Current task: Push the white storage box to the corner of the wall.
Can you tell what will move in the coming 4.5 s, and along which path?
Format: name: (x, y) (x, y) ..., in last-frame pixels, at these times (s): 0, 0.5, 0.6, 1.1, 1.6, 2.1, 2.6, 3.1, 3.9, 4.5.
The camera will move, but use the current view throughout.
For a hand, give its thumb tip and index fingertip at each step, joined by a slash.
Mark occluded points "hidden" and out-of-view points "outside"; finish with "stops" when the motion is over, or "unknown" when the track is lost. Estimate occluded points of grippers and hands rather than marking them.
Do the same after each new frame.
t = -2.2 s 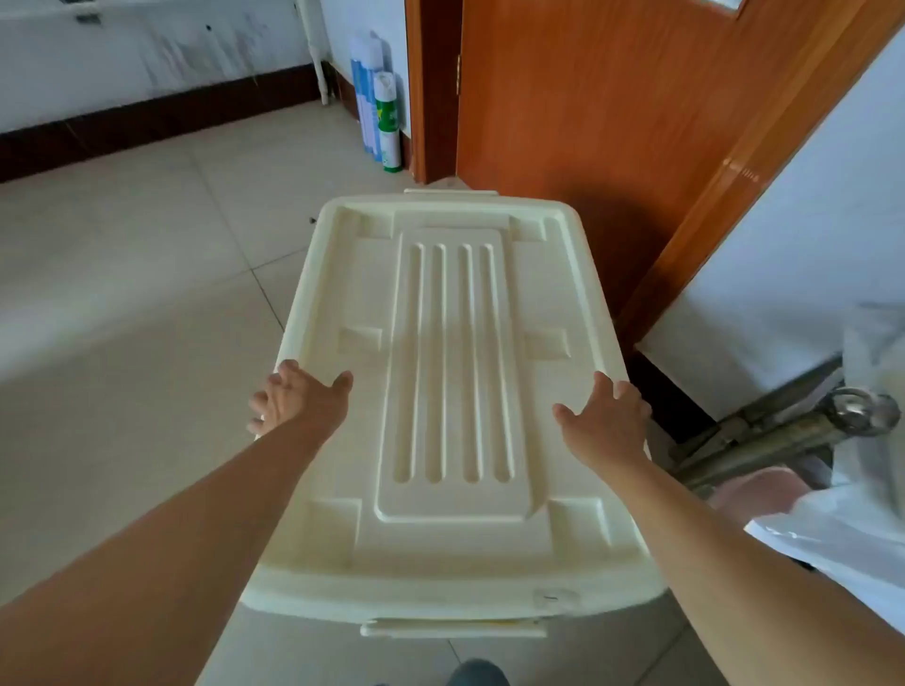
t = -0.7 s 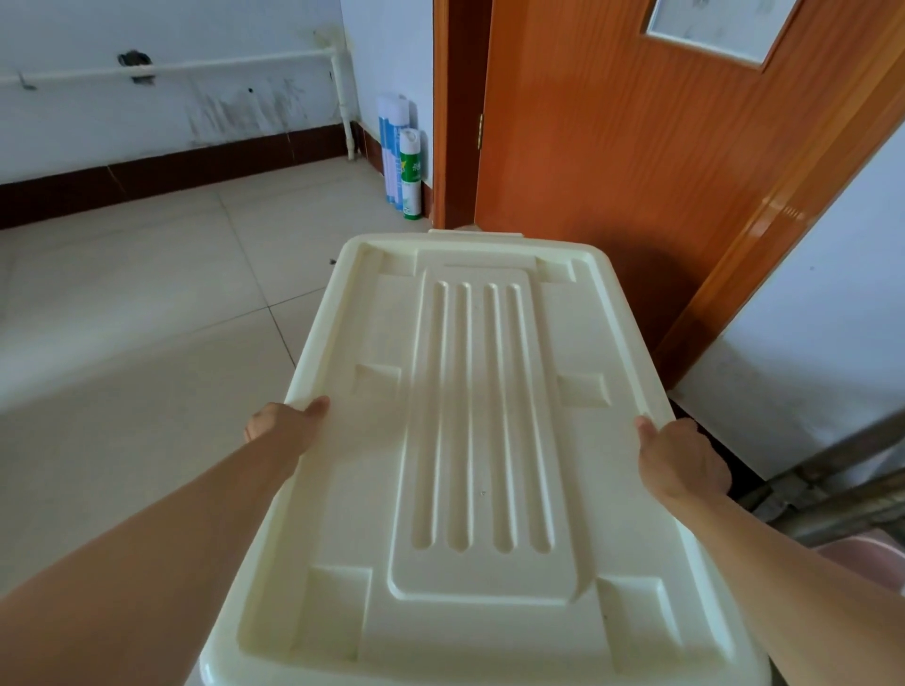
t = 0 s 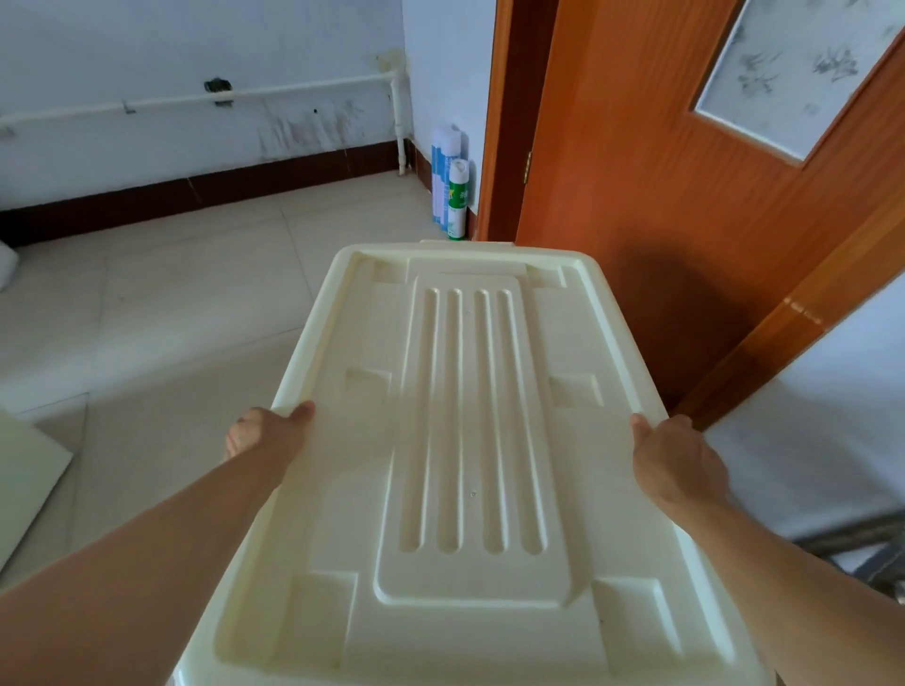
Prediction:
large cream-white storage box: (472, 438) (430, 280) (416, 242) (277, 101) (214, 21) outside outside outside outside (229, 30)
left hand: (307, 398)/(270, 426) (179, 239)/(134, 293) (148, 202)/(100, 260) (41, 73)/(10, 130) outside/(6, 23) outside outside outside outside (220, 3)/(208, 19)
right hand: (644, 406)/(673, 431) (663, 196)/(686, 243) (660, 147)/(683, 201) (496, 6)/(531, 72) outside/(411, 21) outside outside outside outside/(278, 13) (260, 33)/(265, 56)

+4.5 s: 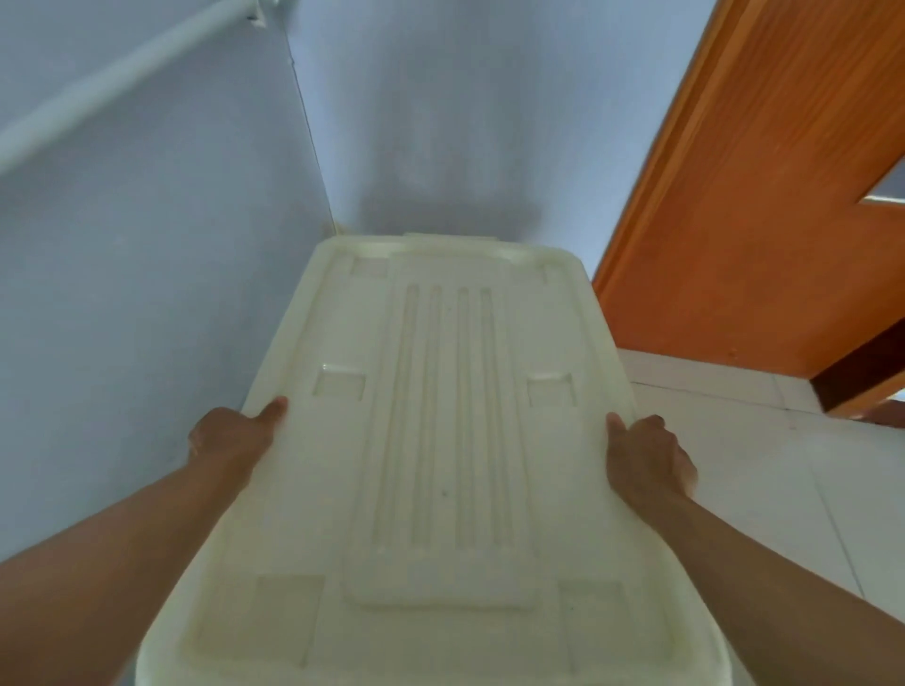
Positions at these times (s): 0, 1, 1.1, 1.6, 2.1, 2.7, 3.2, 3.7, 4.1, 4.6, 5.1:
large cream-white storage box: (445, 436) (412, 450) (411, 447) (406, 433) (405, 430) (400, 432) (401, 431) (401, 432) (398, 429) (392, 420) (391, 422)
left hand: (287, 396)/(244, 437) (306, 427)/(270, 440) (307, 426)/(274, 436) (308, 416)/(279, 427) (318, 417)/(276, 410) (370, 512)/(345, 452) (383, 612)/(409, 541) (383, 601)/(399, 561) (369, 585)/(392, 551) (355, 568)/(376, 534) (355, 571)/(380, 537)
right hand: (620, 411)/(646, 435) (526, 454)/(546, 472) (521, 453)/(540, 472) (509, 439)/(528, 454) (503, 451)/(523, 454) (495, 548)/(526, 509) (477, 602)/(494, 536) (490, 638)/(483, 603) (478, 628)/(469, 594) (458, 608)/(453, 580) (458, 611)/(451, 585)

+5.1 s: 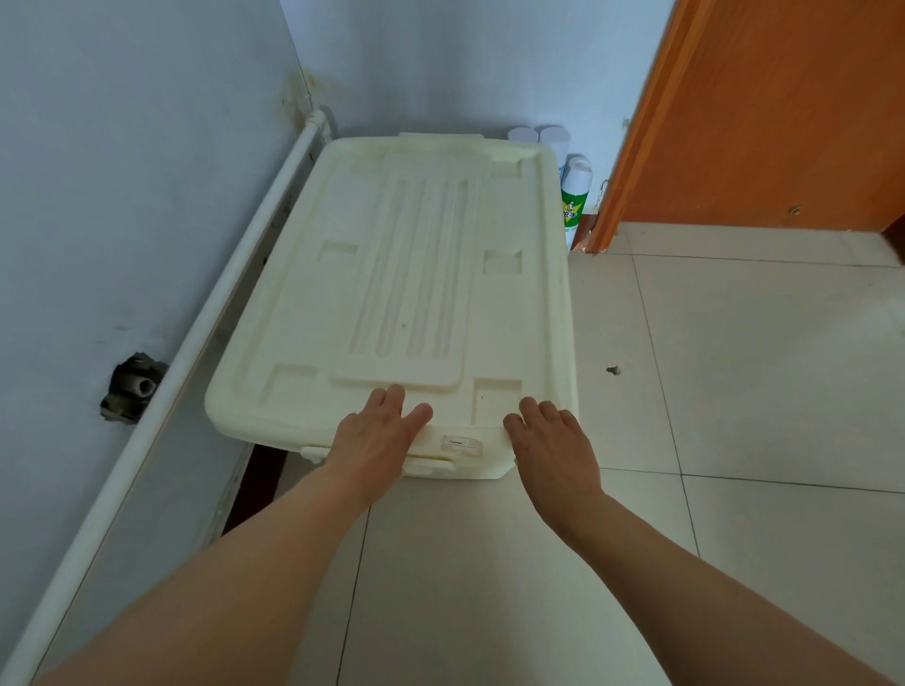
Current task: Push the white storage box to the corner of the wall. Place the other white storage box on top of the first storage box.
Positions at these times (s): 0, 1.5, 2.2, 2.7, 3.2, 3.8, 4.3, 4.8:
large cream-white storage box: (410, 283) (416, 307) (416, 307) (416, 307) (416, 307) (416, 307) (416, 307) hidden
left hand: (393, 447)/(419, 404) (429, 395)/(387, 318) outside unknown
right hand: (534, 483)/(522, 451) (504, 389)/(531, 316) unknown

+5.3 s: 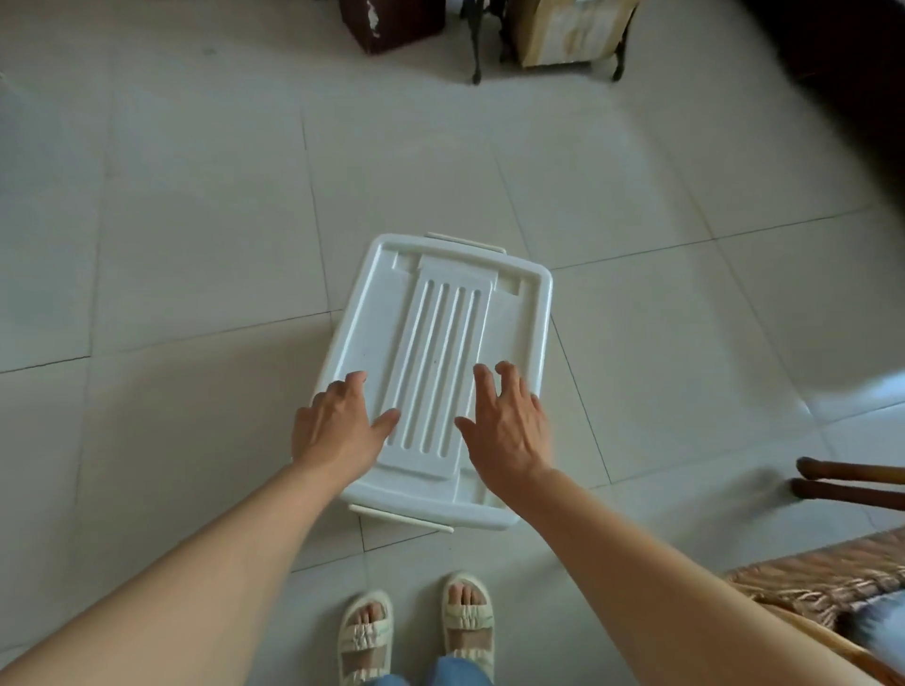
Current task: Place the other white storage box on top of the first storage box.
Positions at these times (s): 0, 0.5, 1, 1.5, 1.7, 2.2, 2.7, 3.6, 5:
white storage box with bear print: (436, 371) (436, 371) (436, 371) (429, 392) (428, 392) (430, 393) (426, 399) (176, 354) hidden
left hand: (393, 401)/(361, 368) (388, 411)/(377, 375) (361, 394)/(349, 358) (338, 379)/(330, 344) (340, 369)/(329, 340) (340, 364)/(326, 355) (323, 361)/(309, 352) outside unknown
right hand: (460, 411)/(479, 361) (476, 444)/(496, 411) (513, 434)/(517, 398) (525, 426)/(534, 389) (521, 412)/(535, 382) (529, 405)/(546, 387) (540, 398)/(544, 393) (420, 278)/(432, 276) unknown

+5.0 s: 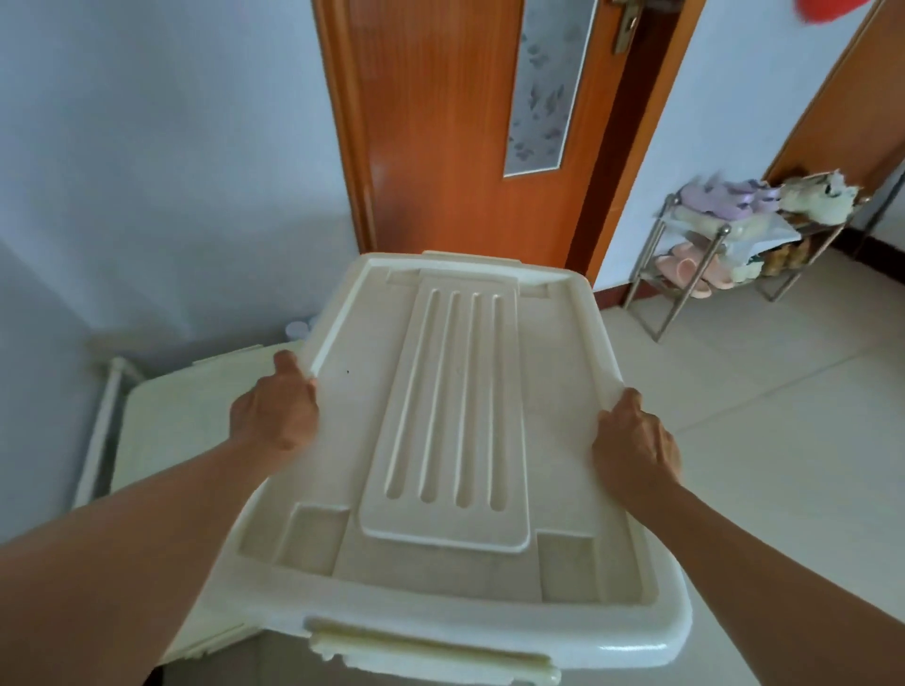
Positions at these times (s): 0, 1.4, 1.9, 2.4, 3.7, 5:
white storage box with bear print: (457, 421) (191, 392) (180, 394) (176, 400) (173, 403) (173, 409)
left hand: (304, 373)/(285, 363) (24, 415)/outside (14, 412)/outside (12, 417)/outside (36, 417)/outside (147, 467)/(69, 457)
right hand: (612, 408)/(623, 411) (285, 339)/(300, 321) (272, 346)/(290, 325) (269, 352)/(288, 329) (245, 360)/(274, 326) (251, 411)/(271, 359)

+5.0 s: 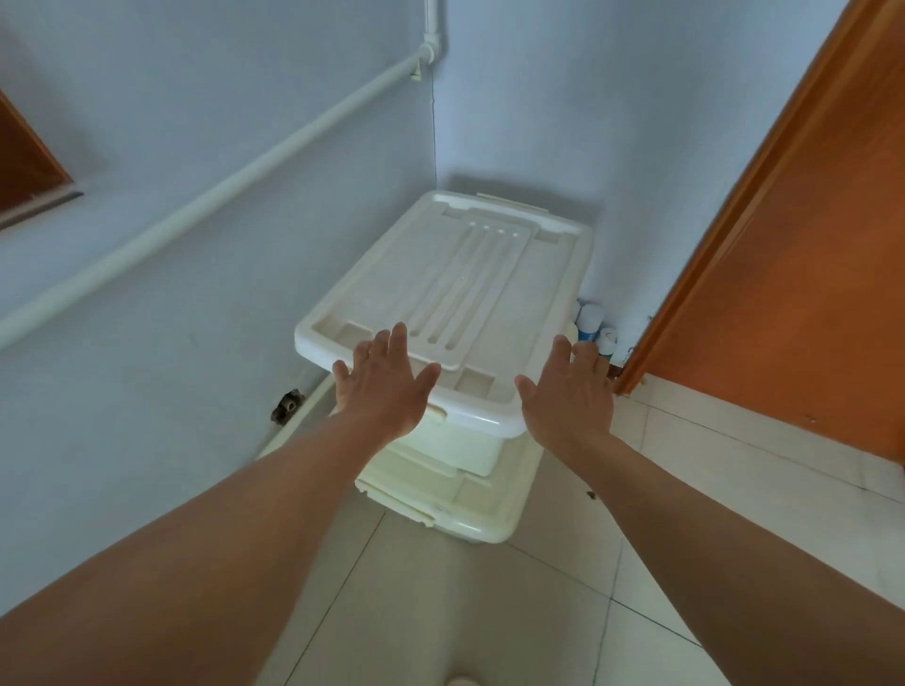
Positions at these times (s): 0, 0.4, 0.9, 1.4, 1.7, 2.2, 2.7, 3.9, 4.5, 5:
left hand: (432, 359)/(396, 316) (553, 365)/(502, 320) (678, 321)/(615, 285) (618, 294)/(559, 273) (612, 328)/(559, 299) (603, 367)/(563, 325) (543, 357)/(526, 333) (543, 374)/(526, 351) (592, 414)/(571, 377) (550, 458)/(528, 430)
right hand: (521, 369)/(563, 335) (620, 363)/(647, 319) (726, 326)/(724, 284) (658, 281)/(649, 244) (636, 288)/(616, 252) (637, 302)/(614, 272) (580, 292)/(563, 274) (583, 288)/(565, 287) (607, 353)/(588, 324) (566, 408)/(544, 387)

